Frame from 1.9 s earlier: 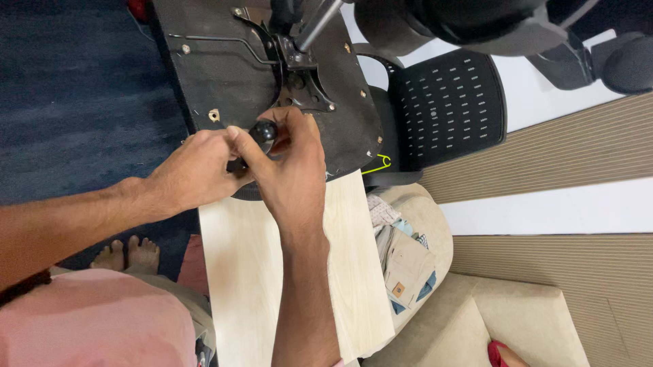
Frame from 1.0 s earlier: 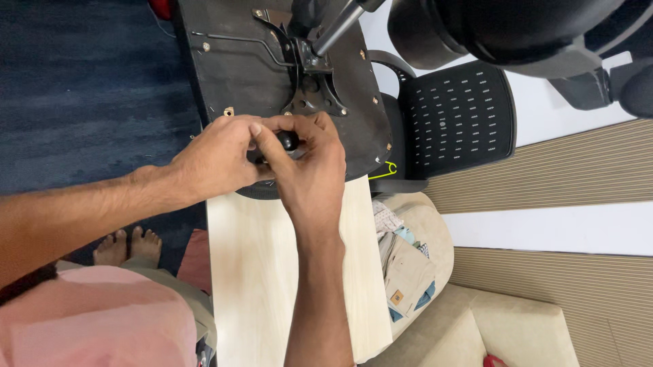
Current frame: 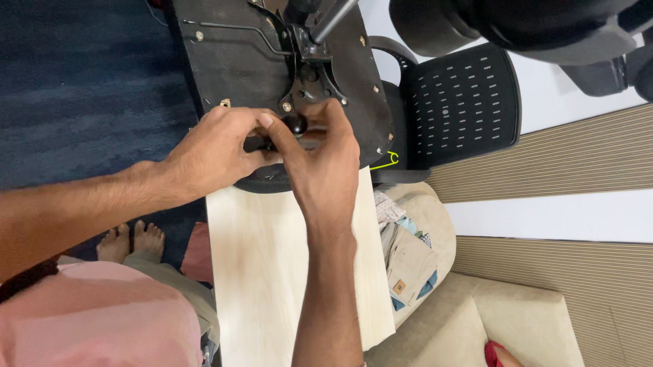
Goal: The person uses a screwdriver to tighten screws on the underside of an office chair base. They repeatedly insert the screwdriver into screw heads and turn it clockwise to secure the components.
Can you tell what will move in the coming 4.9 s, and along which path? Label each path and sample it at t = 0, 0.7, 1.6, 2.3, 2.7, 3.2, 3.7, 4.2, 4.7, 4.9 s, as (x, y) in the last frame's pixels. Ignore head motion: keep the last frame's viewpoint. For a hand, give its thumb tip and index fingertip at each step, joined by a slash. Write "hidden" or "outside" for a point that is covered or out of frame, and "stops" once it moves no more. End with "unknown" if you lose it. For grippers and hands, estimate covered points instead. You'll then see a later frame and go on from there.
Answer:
black-handled screwdriver: (285, 131) (279, 133) (280, 140) (284, 138) (283, 131) (284, 147) (266, 127) (273, 135) (283, 130) (290, 134)
left hand: (279, 156)/(281, 131) (281, 160)/(287, 127) (275, 159)/(277, 149) (285, 156)/(276, 137) (285, 157)/(283, 124) (288, 170)/(287, 149) (272, 148)/(263, 142) (266, 155)/(276, 147) (279, 153)/(293, 122) (273, 162)/(278, 138)
right hand: (268, 123)/(296, 122) (274, 122)/(285, 104) (275, 136)/(274, 107) (275, 135)/(303, 144) (273, 123)/(302, 126) (285, 113)/(304, 138) (265, 122)/(272, 83) (281, 127)/(284, 97) (293, 120)/(303, 93) (282, 118)/(290, 108)

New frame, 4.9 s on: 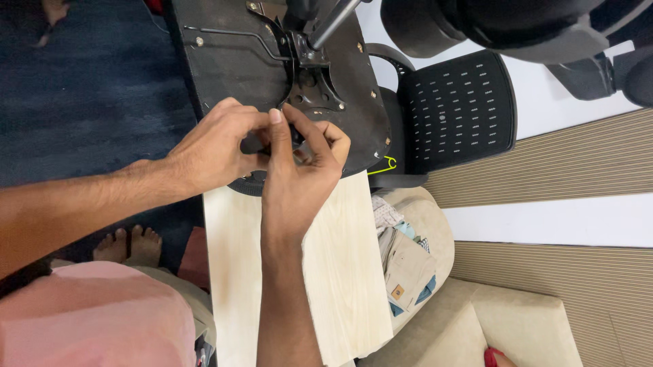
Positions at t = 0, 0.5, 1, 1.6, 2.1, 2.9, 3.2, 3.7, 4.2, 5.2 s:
black-handled screwdriver: (287, 136) (273, 134) (273, 134) (275, 131) (272, 141) (275, 140) (275, 141) (272, 141) (275, 149) (280, 142)
left hand: (270, 163)/(275, 140) (264, 153)/(254, 135) (279, 161)/(278, 129) (280, 154)/(287, 127) (280, 159)/(282, 143) (283, 164)/(279, 145) (276, 161)/(281, 144) (284, 166)/(287, 133) (292, 169)/(292, 147) (286, 162)/(280, 154)
right hand: (278, 119)/(287, 111) (278, 119)/(285, 102) (281, 119)/(284, 103) (272, 127)/(279, 96) (272, 138)/(275, 109) (274, 131)/(288, 128) (282, 144)/(270, 118) (270, 139)/(285, 112) (283, 133)/(292, 127) (277, 119)/(302, 128)

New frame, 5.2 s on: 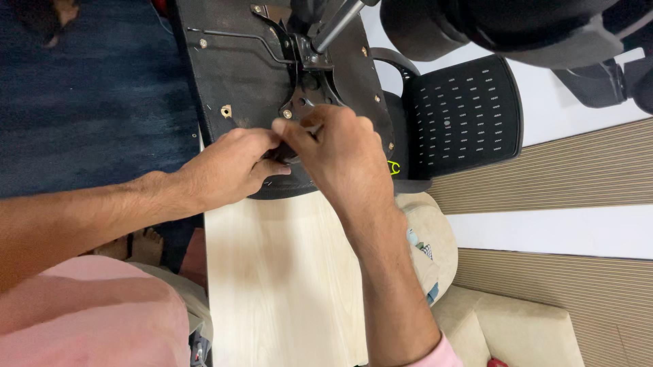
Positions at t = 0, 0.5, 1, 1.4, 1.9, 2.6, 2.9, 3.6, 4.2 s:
left hand: (289, 169)/(284, 161) (286, 172)/(283, 157) (290, 171)/(284, 167) (280, 161)/(297, 150) (291, 172)/(289, 160) (283, 163)/(291, 147) (283, 179)/(267, 152) (283, 165)/(292, 139) (285, 169)/(288, 137)
right hand: (281, 127)/(307, 136) (288, 144)/(299, 136) (296, 134)/(314, 144) (294, 145)/(299, 110) (285, 127)/(326, 158) (286, 161)/(296, 120) (285, 142)/(306, 158) (267, 139)/(283, 107) (279, 146)/(286, 125)

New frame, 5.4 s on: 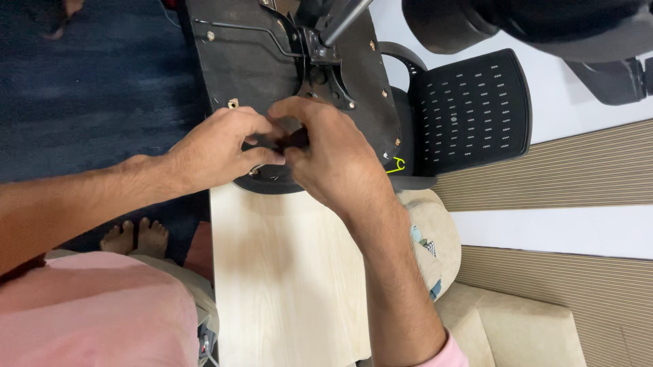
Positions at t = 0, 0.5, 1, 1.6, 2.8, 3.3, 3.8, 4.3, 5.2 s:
black-handled screwdriver: (288, 140) (287, 134) (286, 136) (291, 131) (281, 123) (285, 125) (288, 129) (293, 130) (294, 133)
left hand: (286, 163)/(289, 141) (281, 166)/(269, 141) (286, 173)/(283, 137) (280, 162)/(276, 135) (280, 152)/(286, 129) (287, 159)/(285, 126) (288, 153)/(280, 127) (289, 156)/(295, 134) (293, 164)/(297, 132)
right hand: (283, 145)/(269, 109) (288, 149)/(312, 151) (291, 151)/(282, 131) (286, 143)/(297, 124) (281, 126)/(272, 100) (280, 123)/(284, 95) (298, 129)/(325, 132) (266, 132)/(282, 91) (293, 131)/(305, 108)

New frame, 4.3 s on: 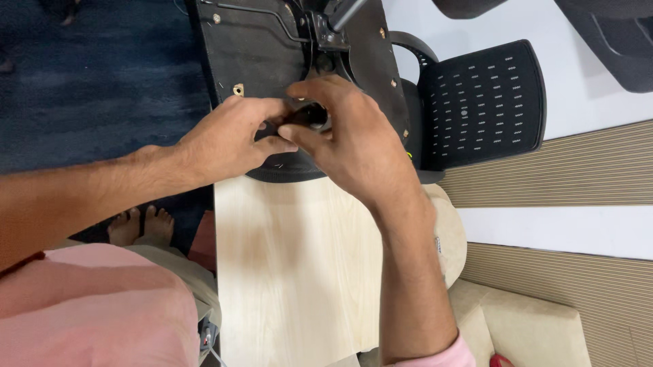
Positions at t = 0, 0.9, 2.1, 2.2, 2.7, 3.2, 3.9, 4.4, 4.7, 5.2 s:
black-handled screwdriver: (296, 119) (297, 122) (297, 128) (299, 119) (295, 121) (298, 126) (295, 133) (298, 139) (298, 135) (295, 120)
left hand: (292, 147)/(298, 124) (296, 155)/(301, 122) (300, 154)/(296, 119) (297, 147)/(300, 121) (299, 141)/(309, 112) (293, 153)/(302, 125) (258, 169)/(264, 156) (260, 170)/(267, 151) (281, 158)/(278, 130) (283, 141)/(287, 124)
right hand: (267, 120)/(285, 77) (296, 120)/(309, 97) (307, 121)/(325, 122) (285, 120)/(304, 87) (320, 124)/(302, 96) (303, 124)/(312, 106) (295, 98)/(321, 142) (315, 132)/(333, 116) (308, 103)/(333, 147) (305, 116)/(299, 84)

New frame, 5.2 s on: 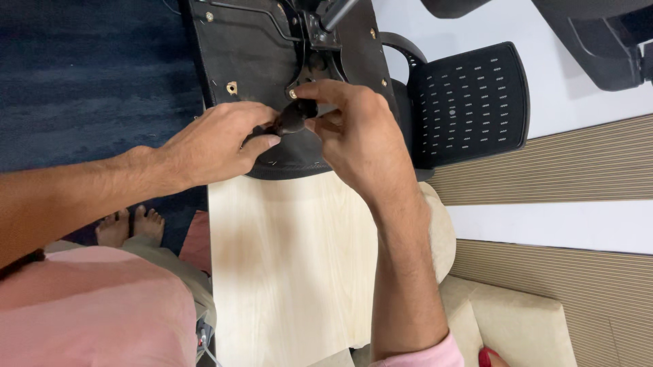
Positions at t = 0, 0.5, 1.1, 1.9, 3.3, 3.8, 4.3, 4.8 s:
black-handled screwdriver: (289, 119) (284, 117) (290, 132) (283, 133) (290, 128) (287, 135) (289, 132) (285, 128)
left hand: (277, 140)/(281, 123) (277, 138)/(278, 131) (304, 159)/(297, 126) (288, 156)/(280, 146) (294, 153)/(290, 133) (292, 160)/(288, 144) (291, 153)/(297, 134) (291, 154)/(289, 138)
right hand: (300, 116)/(294, 84) (294, 123)/(300, 89) (292, 115)/(316, 128) (279, 118)/(309, 127) (296, 117)/(317, 117) (286, 122)/(325, 155) (290, 116)/(317, 147) (272, 116)/(296, 90)

